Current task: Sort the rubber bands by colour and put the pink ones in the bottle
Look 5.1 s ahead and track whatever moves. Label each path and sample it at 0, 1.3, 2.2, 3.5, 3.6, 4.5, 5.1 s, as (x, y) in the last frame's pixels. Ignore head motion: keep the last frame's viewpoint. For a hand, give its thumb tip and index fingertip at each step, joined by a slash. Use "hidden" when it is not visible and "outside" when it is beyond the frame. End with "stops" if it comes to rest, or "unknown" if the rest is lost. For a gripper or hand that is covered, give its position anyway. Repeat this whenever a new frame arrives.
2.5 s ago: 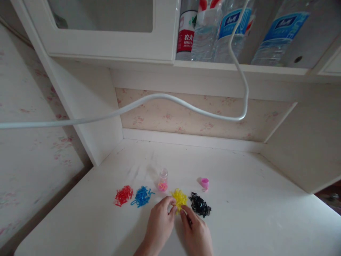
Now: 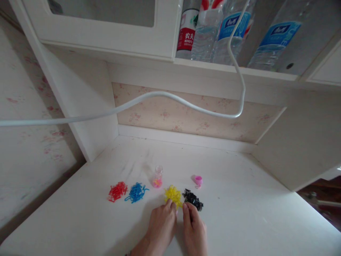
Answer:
yellow rubber band: (183, 203) (160, 165) (159, 168) hidden hidden hidden hidden
yellow rubber band: hidden (155, 215) hidden (160, 168) (161, 165) hidden hidden
yellow rubber band: hidden hidden hidden (155, 229) (155, 229) (153, 230) (162, 169)
left hand: (174, 210)/(176, 211) (153, 215)/(157, 215) (156, 221)/(158, 226) (157, 169)/(159, 167) (158, 165)/(161, 164) (146, 195)/(149, 193) (142, 214)/(147, 213)
right hand: (185, 207)/(182, 205) (163, 163)/(162, 164) (162, 168)/(160, 167) (178, 206)/(173, 201) (178, 206)/(173, 201) (161, 231)/(159, 237) (167, 170)/(164, 172)

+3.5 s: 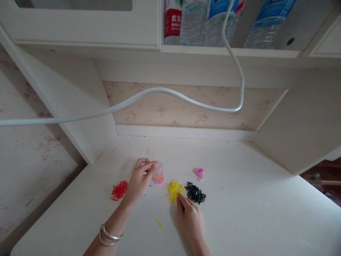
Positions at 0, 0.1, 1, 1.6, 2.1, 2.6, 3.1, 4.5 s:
yellow rubber band: (159, 223) (159, 223) (157, 224) (161, 165) (158, 167) hidden hidden hidden
yellow rubber band: hidden hidden hidden hidden hidden hidden (181, 205) (190, 199)
left hand: (155, 165)/(158, 163) (157, 162)/(159, 160) (146, 191)/(150, 190) (145, 210)/(150, 208) (144, 211)/(150, 210) (152, 213)/(156, 214) (169, 202)/(169, 204) (155, 164)/(158, 163)
right hand: (180, 199)/(176, 195) (180, 200)/(176, 195) (164, 224)/(163, 230) (165, 166)/(163, 168) (161, 165)/(159, 166) (182, 194)/(180, 194) (184, 210)/(181, 211) (191, 204)/(190, 205)

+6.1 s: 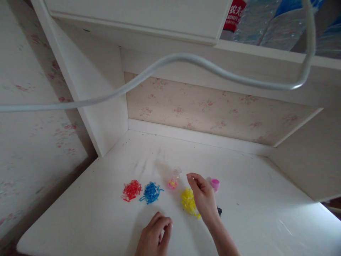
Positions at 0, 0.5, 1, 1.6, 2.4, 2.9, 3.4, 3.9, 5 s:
yellow rubber band: (198, 217) (196, 216) (200, 212) (202, 216) (202, 218) (202, 221) (202, 220) (187, 177) hidden
yellow rubber band: hidden hidden hidden hidden (186, 209) (179, 173) (177, 170) hidden hidden
left hand: (171, 225)/(174, 229) (186, 222)/(187, 217) (187, 210)/(190, 212) (191, 218)/(195, 223) (183, 211)/(186, 214) (176, 172)/(178, 171) (173, 172)/(175, 169) (166, 227)/(168, 224) (186, 216)/(184, 216)
right hand: (190, 177)/(187, 177) (199, 221)/(198, 216) (207, 220)/(201, 217) (211, 220)/(205, 216) (209, 222)/(204, 217) (210, 223)/(204, 219) (211, 223)/(205, 220) (196, 180)/(191, 178) (197, 218)/(195, 214)

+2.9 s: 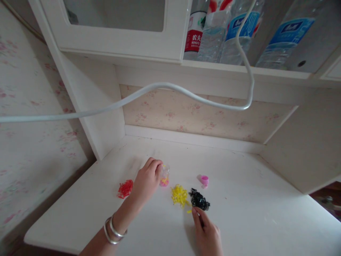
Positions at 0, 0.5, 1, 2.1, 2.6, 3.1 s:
yellow rubber band: (189, 212) (189, 211) (172, 171) hidden hidden hidden
yellow rubber band: hidden hidden hidden hidden (171, 195) (164, 182)
left hand: (161, 165)/(163, 165) (159, 166)/(162, 165) (153, 215)/(156, 214) (173, 207)/(171, 208) (169, 197)/(171, 200) (162, 185)/(164, 186)
right hand: (193, 211)/(191, 210) (194, 211)/(191, 211) (178, 172)/(176, 172) (183, 208)/(183, 206) (190, 205)/(186, 207) (193, 205)/(189, 202)

